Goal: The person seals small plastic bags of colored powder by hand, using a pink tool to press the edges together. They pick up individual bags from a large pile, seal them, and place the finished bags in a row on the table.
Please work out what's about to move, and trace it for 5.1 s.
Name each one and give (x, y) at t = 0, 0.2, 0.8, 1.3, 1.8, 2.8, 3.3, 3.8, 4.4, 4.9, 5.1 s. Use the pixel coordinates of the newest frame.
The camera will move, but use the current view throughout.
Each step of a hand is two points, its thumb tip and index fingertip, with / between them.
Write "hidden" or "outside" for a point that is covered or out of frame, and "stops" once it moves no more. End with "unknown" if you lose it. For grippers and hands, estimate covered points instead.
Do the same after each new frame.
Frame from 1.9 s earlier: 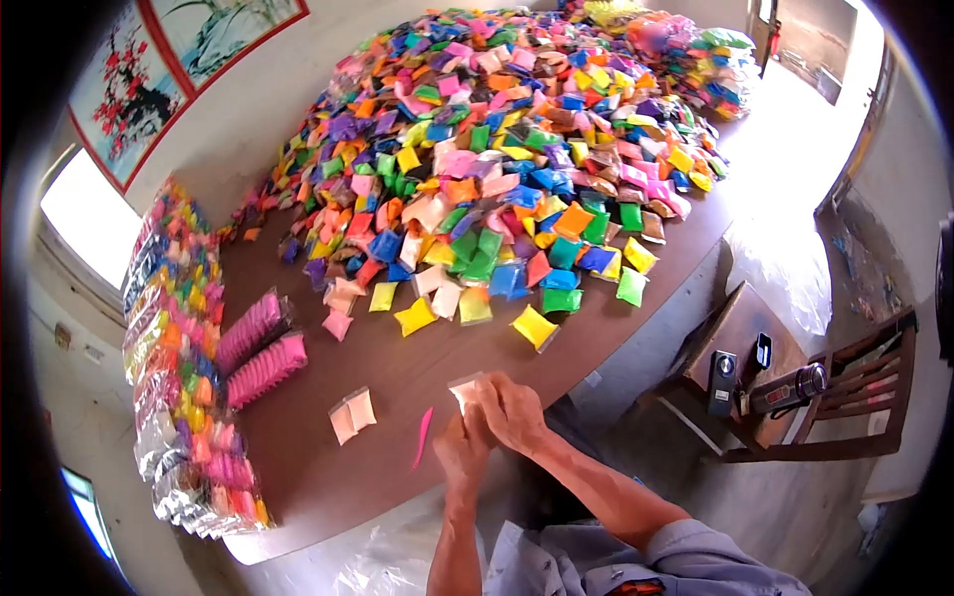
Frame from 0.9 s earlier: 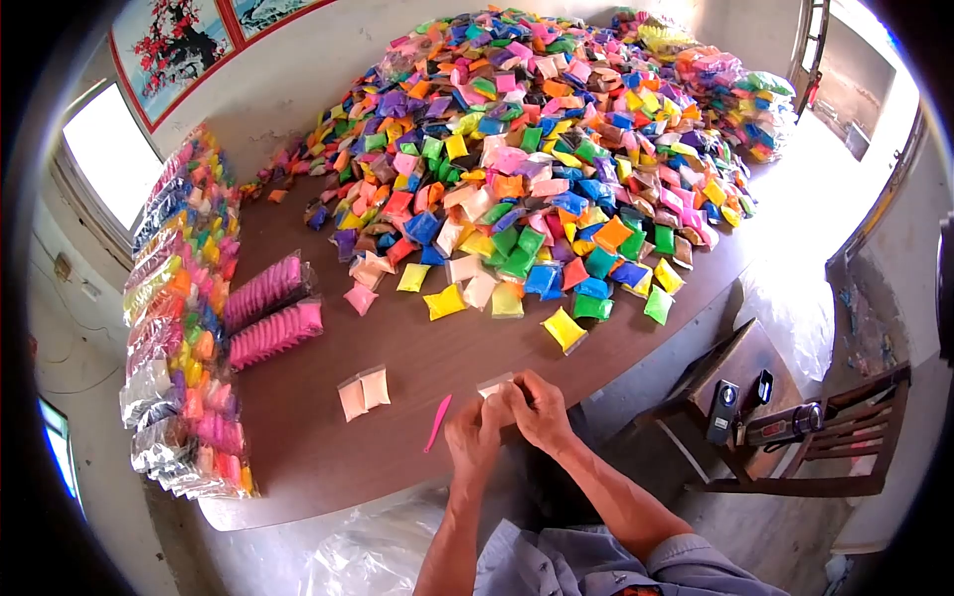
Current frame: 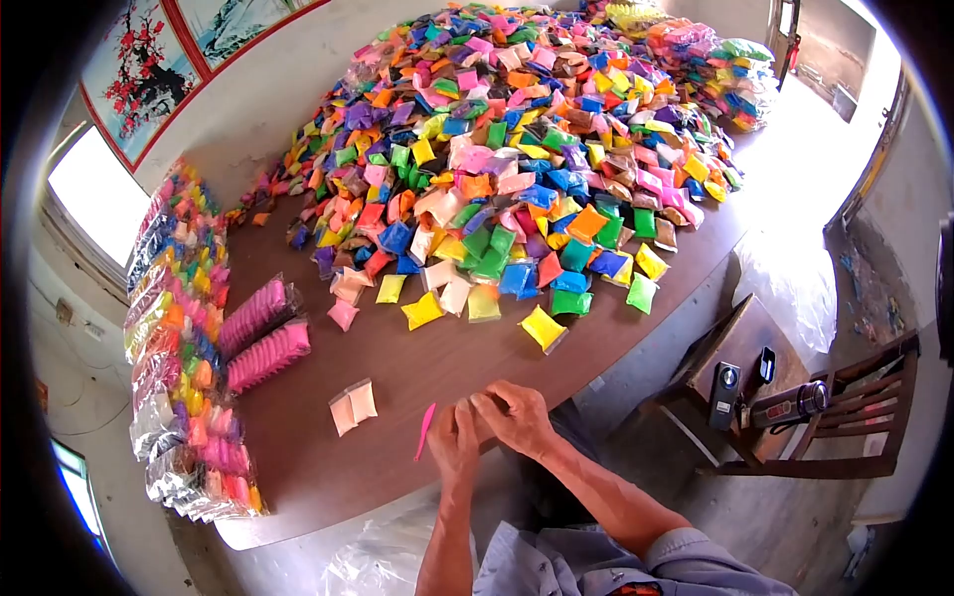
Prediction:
small bag of peach powder: (475, 413) (474, 412) (463, 402) (472, 392) (479, 384) (469, 394) (475, 411) (479, 416) (468, 405) (473, 394) (467, 392)
right hand: (479, 397)/(483, 396) (476, 399)/(480, 397) (474, 394)/(482, 395) (487, 384)/(491, 388) (493, 381)/(494, 382) (482, 385)/(486, 388) (479, 396)/(482, 393) (480, 401)/(482, 394) (481, 401)/(480, 393) (488, 389)/(488, 383) (479, 394)/(482, 388)

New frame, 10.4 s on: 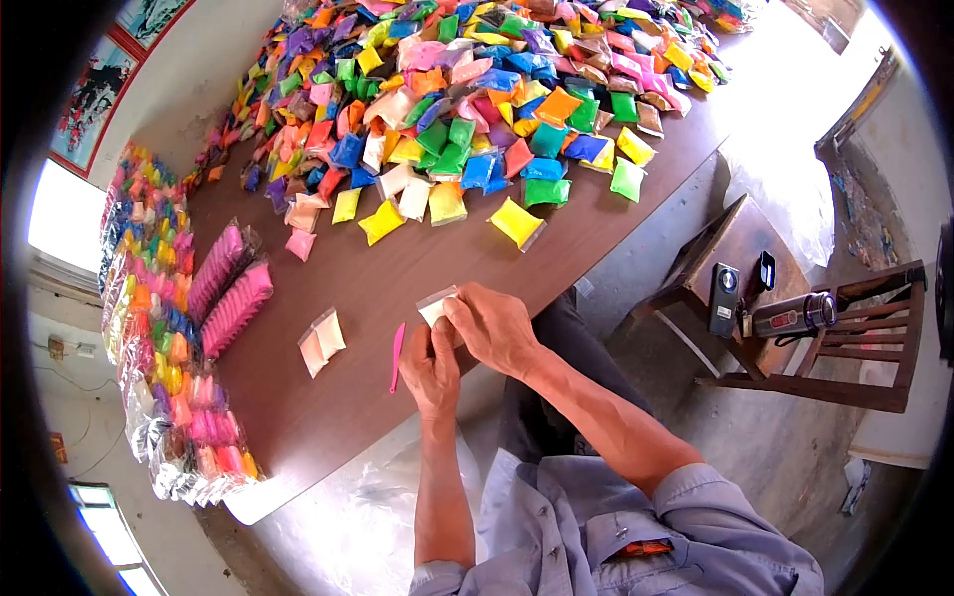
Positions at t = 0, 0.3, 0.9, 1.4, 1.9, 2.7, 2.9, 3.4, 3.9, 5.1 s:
small bag of peach powder: (438, 308) (442, 310) (441, 318) (441, 319) (441, 318) (454, 297) (444, 300) (448, 293) (446, 300) (439, 329)
right hand: (447, 311)/(454, 305) (453, 305)/(461, 307) (453, 309)/(459, 310) (454, 303)/(457, 303) (455, 304)/(457, 301) (467, 280)/(469, 286) (456, 285)/(464, 295) (466, 275)/(471, 282) (465, 285)/(470, 289) (449, 316)/(451, 310)

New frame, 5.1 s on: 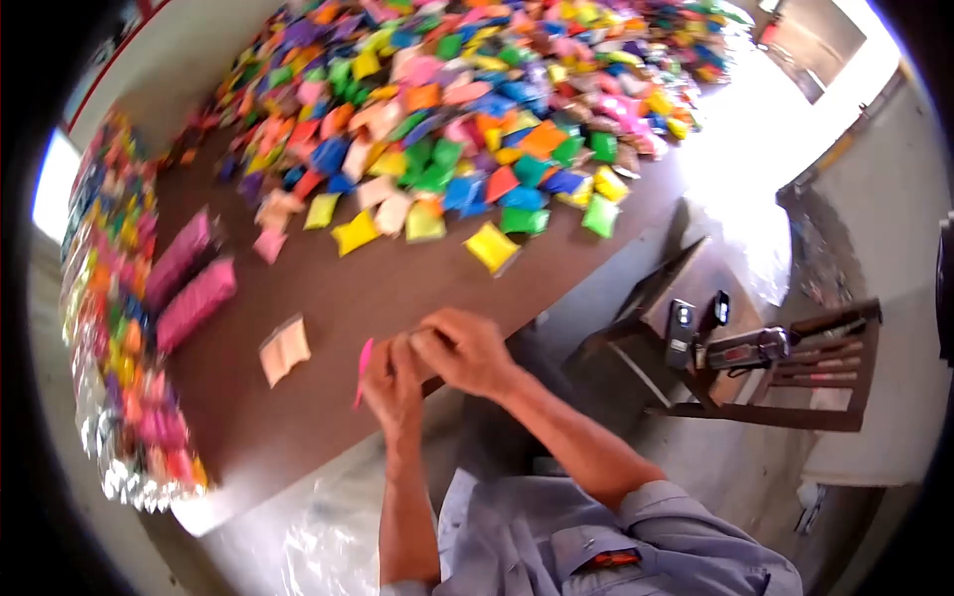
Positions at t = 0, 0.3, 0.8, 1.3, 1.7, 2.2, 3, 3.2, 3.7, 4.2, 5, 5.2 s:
small bag of peach powder: (413, 346) (412, 337) (411, 332) (420, 330) (419, 348) (420, 351) (464, 316) (462, 314) (460, 314) (456, 317) stops
pink plastic tool: (362, 370) (362, 370) (362, 370) (362, 370) (362, 370) (349, 360) (358, 320) (372, 314) hidden hidden (380, 397) (378, 396)
left hand: (400, 339)/(406, 341) (405, 338)/(410, 351) (409, 336)/(411, 353) (414, 343)/(410, 351) (357, 384)/(345, 379) (348, 378)/(344, 373) (350, 330)/(349, 327) (358, 324)/(361, 315) (387, 420)/(396, 410) (394, 426)/(409, 416) (372, 410)/(372, 400) (367, 410)/(367, 401)
right hand: (425, 333)/(427, 328) (427, 329)/(427, 325) (426, 324)/(425, 319) (431, 320)/(435, 317) (418, 334)/(424, 316) (429, 386)/(427, 353) (467, 347)/(477, 317) (467, 343)/(478, 317) (466, 346)/(476, 317) (462, 351)/(471, 321) stops

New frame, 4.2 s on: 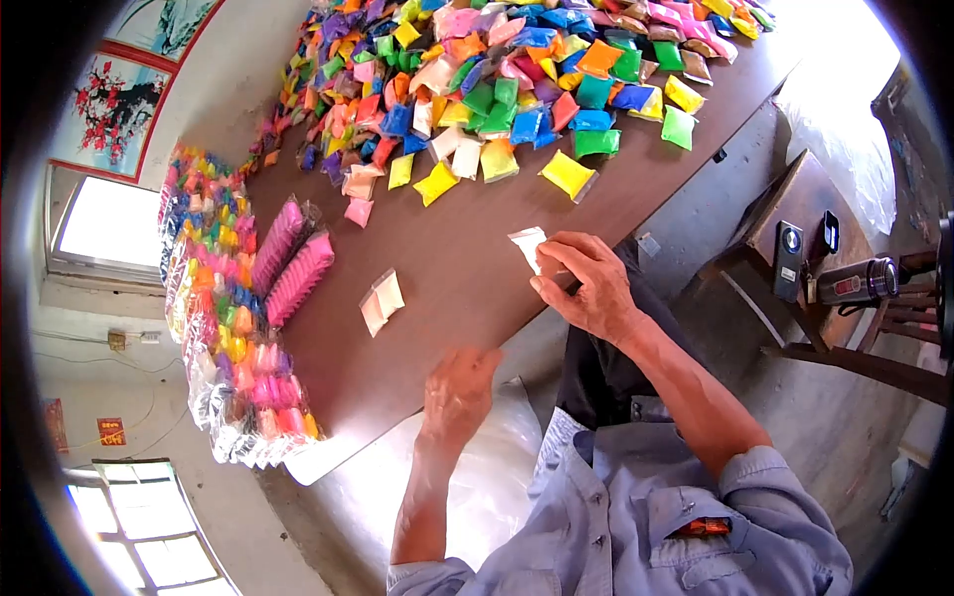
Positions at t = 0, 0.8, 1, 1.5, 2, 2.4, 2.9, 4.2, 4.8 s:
small bag of peach powder: (531, 249) (529, 251) (528, 252) (527, 255) (525, 260) (524, 260) (517, 287) stops
pink plastic tool: hidden (467, 336) (467, 336) (475, 332) (475, 342) (465, 359) (510, 292) (451, 260) (475, 358)
left hand: (480, 364)/(495, 353) (459, 349)/(460, 340) (456, 350)/(456, 341) (462, 343)/(462, 333) (460, 355)/(461, 349) (461, 367)/(461, 366) (502, 309)/(499, 304) (438, 266)/(437, 263) (458, 358)/(458, 354)
right hand: (541, 282)/(546, 250) (543, 284)/(545, 251) (542, 286)/(542, 257) (542, 287)/(543, 257) (539, 301)/(536, 265) (545, 294)/(536, 264) (542, 315)/(530, 300) (539, 306)/(529, 296) (540, 306)/(530, 299)

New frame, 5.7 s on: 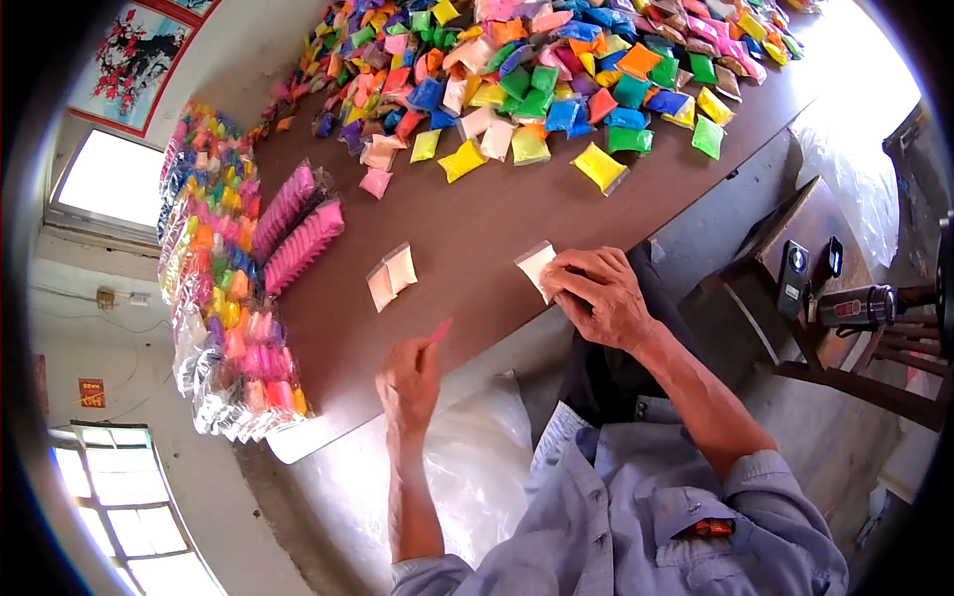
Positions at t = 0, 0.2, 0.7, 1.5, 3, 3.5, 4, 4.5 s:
small bag of peach powder: (538, 268) (537, 270) (540, 268) (547, 273) (558, 264) (564, 270) (566, 272) (572, 271)
pink plastic tool: (438, 332) (502, 296) (511, 263) (549, 247) (526, 280) (536, 259) (553, 254) (542, 258)
left hand: (431, 345)/(426, 345) (491, 312)/(486, 307) (503, 276)/(499, 273) (532, 255)/(530, 251) (512, 297)/(506, 294) (524, 270)/(522, 268) (535, 258)/(536, 256) (531, 269)/(528, 272)
right hand: (564, 295)/(554, 285) (564, 295)/(551, 283) (564, 295)/(552, 280) (569, 295)/(556, 279) (578, 275)/(582, 263) (585, 275)/(592, 269) (587, 277)/(593, 271) (596, 278)/(595, 263)

